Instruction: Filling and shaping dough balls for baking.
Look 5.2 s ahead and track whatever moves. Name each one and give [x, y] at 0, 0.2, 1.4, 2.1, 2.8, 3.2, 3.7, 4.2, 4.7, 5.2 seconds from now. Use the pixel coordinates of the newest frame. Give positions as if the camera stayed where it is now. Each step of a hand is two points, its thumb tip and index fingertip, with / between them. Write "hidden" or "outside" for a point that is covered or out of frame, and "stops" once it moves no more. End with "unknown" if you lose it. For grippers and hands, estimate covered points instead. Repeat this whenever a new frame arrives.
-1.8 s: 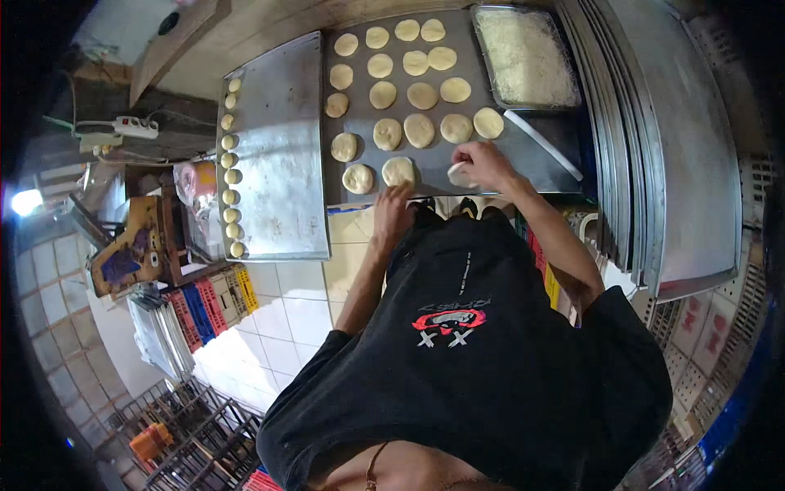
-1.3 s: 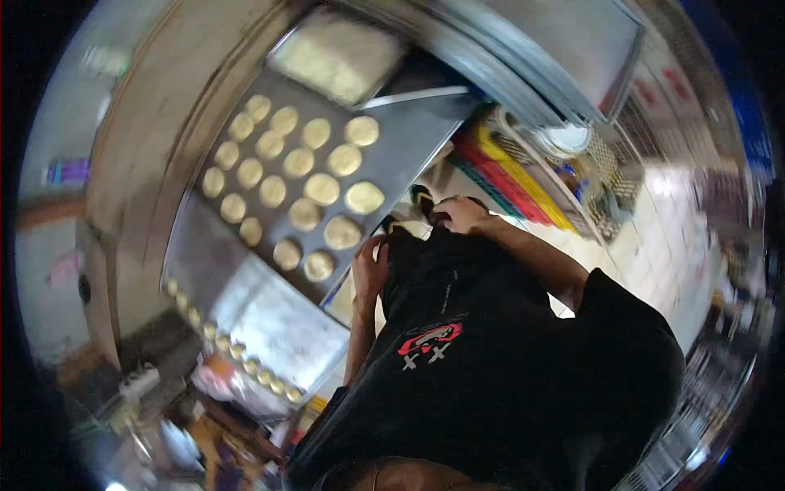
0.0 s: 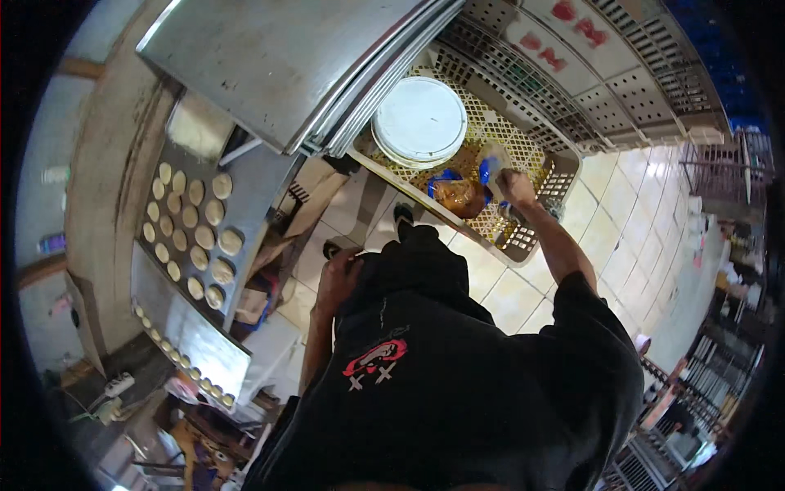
clear filling bag with blue edges: [492, 168] [476, 182] [185, 293] [163, 237] [175, 216] [180, 214] [178, 217] [177, 212] stops
left hand: [361, 262]/[359, 249] [398, 249]/[393, 220] [165, 281]/[183, 268] [148, 238]/[154, 227] [160, 236]/[161, 217] [169, 229]/[171, 218] [164, 233]/[170, 219] [166, 209]/[179, 207] [163, 211]/[169, 193] [160, 215]/[163, 203]
right hand: [497, 177]/[501, 180] [490, 181]/[496, 189] [165, 285]/[167, 273] [143, 240]/[153, 231] [165, 224]/[174, 215] [164, 228]/[172, 215] [164, 228]/[171, 220] [157, 213]/[166, 209] [163, 207]/[179, 201] [166, 209]/[176, 207]

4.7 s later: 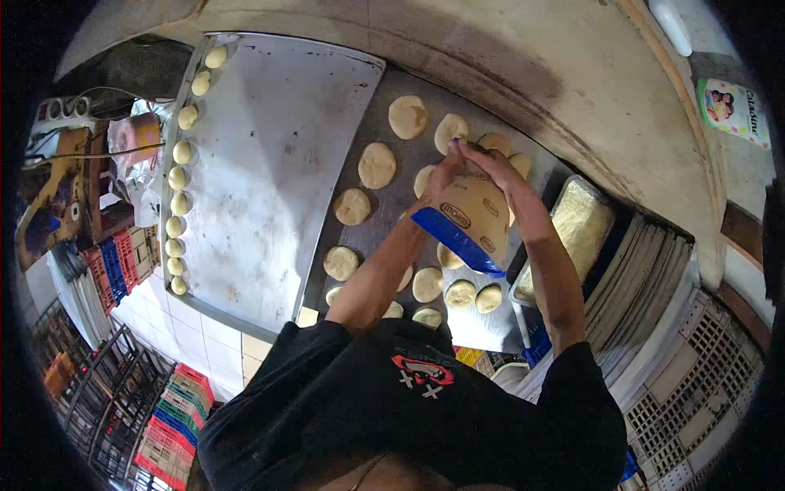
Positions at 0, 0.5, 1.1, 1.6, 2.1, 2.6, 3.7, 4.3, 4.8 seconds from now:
clear filling bag with blue edges: [467, 214] [462, 207] [475, 218] [487, 236] [489, 225] [492, 223] [502, 244] [499, 267] [452, 252]
left hand: [452, 142]/[479, 154] [448, 146]/[468, 151] [484, 205]/[486, 208] [475, 210]/[474, 205] [486, 173]/[489, 171] [490, 189]/[493, 179] [507, 202]/[509, 193] [514, 247]/[516, 246] [425, 214]/[436, 221]
right hand: [460, 147]/[459, 159] [450, 139]/[448, 148] [464, 151]/[459, 157] [488, 202]/[490, 190] [503, 161]/[483, 162] [508, 167]/[492, 163] [520, 182]/[510, 194] [521, 202]/[506, 213] [440, 209]/[443, 199]

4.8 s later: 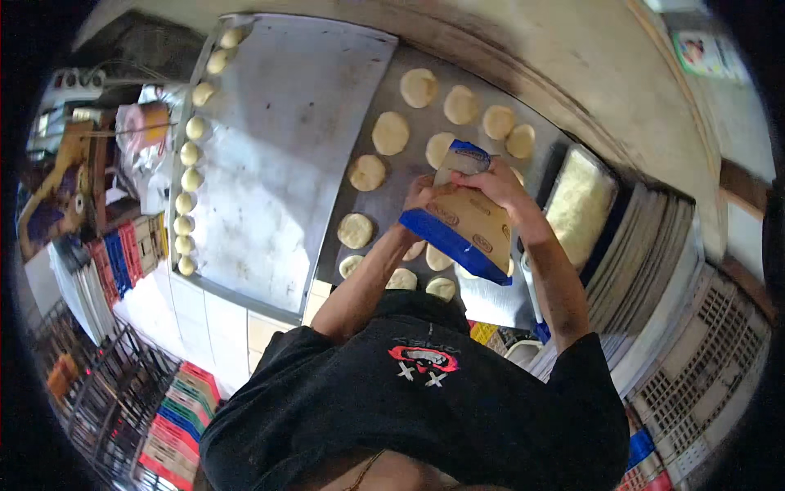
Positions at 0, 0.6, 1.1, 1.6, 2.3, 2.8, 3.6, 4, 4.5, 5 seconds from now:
clear filling bag with blue edges: [464, 217] [432, 200] [428, 206] [466, 229] [456, 227] [480, 263] [475, 245] [472, 244] [480, 260] [490, 250]
left hand: [435, 181]/[446, 188] [407, 144]/[417, 164] [407, 156]/[416, 158] [456, 167]/[461, 185] [456, 181]/[466, 181] [470, 238]/[478, 236] [473, 207]/[470, 199] [478, 208]/[476, 193] [487, 198]/[483, 210] [496, 201]/[496, 199]
right hand: [450, 174]/[453, 167] [401, 134]/[413, 148] [405, 147]/[420, 158] [458, 159]/[456, 176] [443, 169]/[451, 180] [495, 244]/[485, 217] [482, 178]/[472, 186] [477, 180]/[475, 191] [490, 193]/[474, 203] [509, 187]/[496, 192]

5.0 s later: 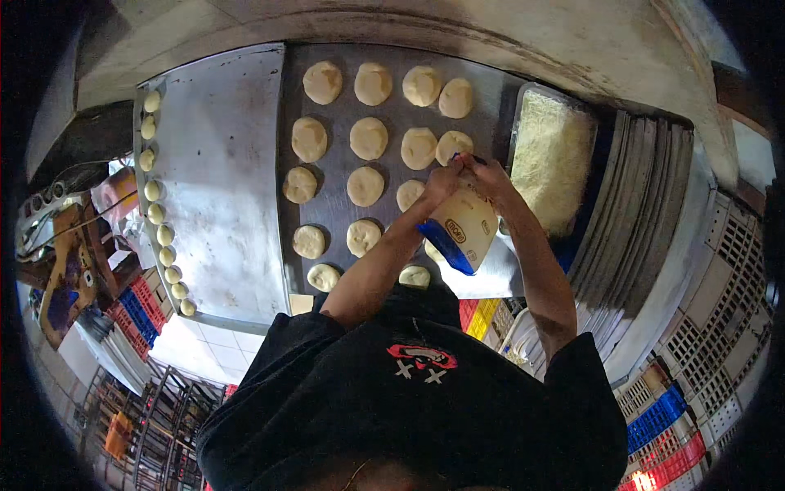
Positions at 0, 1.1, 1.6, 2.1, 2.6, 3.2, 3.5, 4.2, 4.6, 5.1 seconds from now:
clear filling bag with blue edges: [462, 225] [415, 289] [374, 279] [369, 235] [367, 235] [478, 317] [511, 335] [476, 298] [397, 292] [381, 275]
left hand: [460, 169]/[462, 166] [404, 282]/[411, 265] [343, 226]/[365, 233] [357, 198]/[361, 198] [336, 201]/[339, 196] [348, 288]/[366, 287] [398, 308]/[395, 297] [376, 300]/[379, 288] [392, 281]/[395, 272] [373, 277]/[374, 264]
right hand: [462, 153]/[453, 162] [417, 286]/[420, 243] [342, 225]/[349, 225] [326, 185]/[349, 187] [319, 192]/[346, 188] [448, 266]/[447, 281] [501, 288]/[495, 297] [450, 236]/[445, 260] [401, 253]/[403, 245] [388, 272]/[399, 242]

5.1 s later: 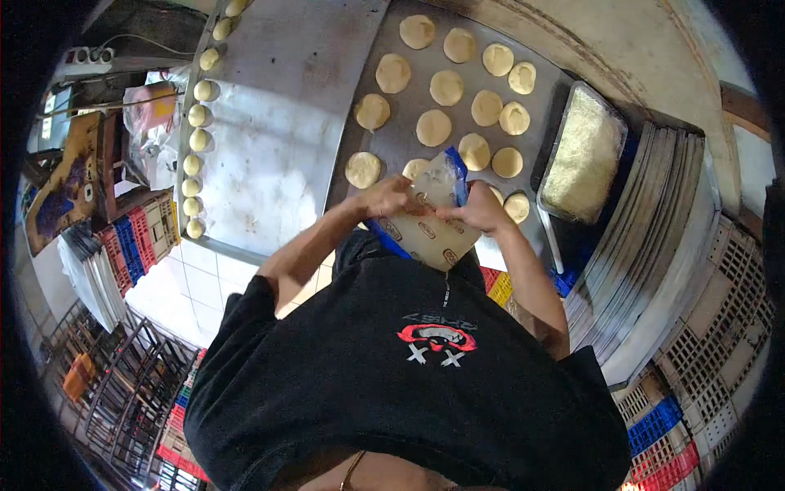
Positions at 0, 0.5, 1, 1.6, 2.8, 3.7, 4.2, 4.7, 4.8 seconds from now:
clear filling bag with blue edges: [428, 218] [433, 212] [448, 202] [435, 203] [454, 223] [454, 230] [471, 233] stops
left hand: [425, 214]/[422, 207] [442, 164]/[438, 171] [446, 146]/[453, 154] [444, 167]/[444, 152] [469, 192]/[476, 175] [477, 219]/[467, 218] [490, 196]/[482, 196] [484, 190]/[484, 186] [484, 188]/[489, 180]
right hand: [437, 215]/[449, 193] [441, 171]/[451, 171] [452, 138]/[433, 153] [439, 143]/[441, 162] [479, 162]/[475, 161] [474, 225]/[472, 212] [501, 186]/[492, 186] [494, 178]/[488, 185] [491, 176]/[485, 182]

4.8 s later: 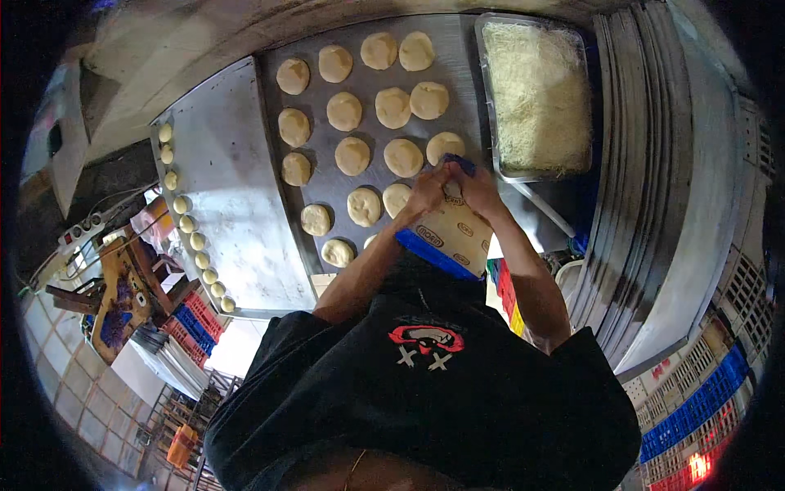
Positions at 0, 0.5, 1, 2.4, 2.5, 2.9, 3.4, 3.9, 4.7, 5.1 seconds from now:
clear filling bag with blue edges: [448, 228] [455, 242] [443, 265] [379, 260] [380, 259] [380, 255] [403, 263] [417, 245] [425, 254] [433, 252]
left hand: [450, 179]/[454, 167] [453, 203]/[460, 197] [433, 271]/[441, 256] [342, 215]/[364, 218] [346, 214]/[365, 217] [348, 214]/[363, 216] [368, 210]/[393, 219] [390, 199]/[399, 201] [419, 238]/[417, 242] [409, 214]/[429, 225]
right hand: [448, 166]/[451, 171] [450, 193]/[459, 194] [444, 265]/[445, 234] [333, 218]/[362, 227] [336, 217]/[368, 223] [338, 216]/[370, 214] [372, 210]/[381, 220] [387, 193]/[400, 200] [418, 247]/[422, 231] [418, 219]/[434, 214]

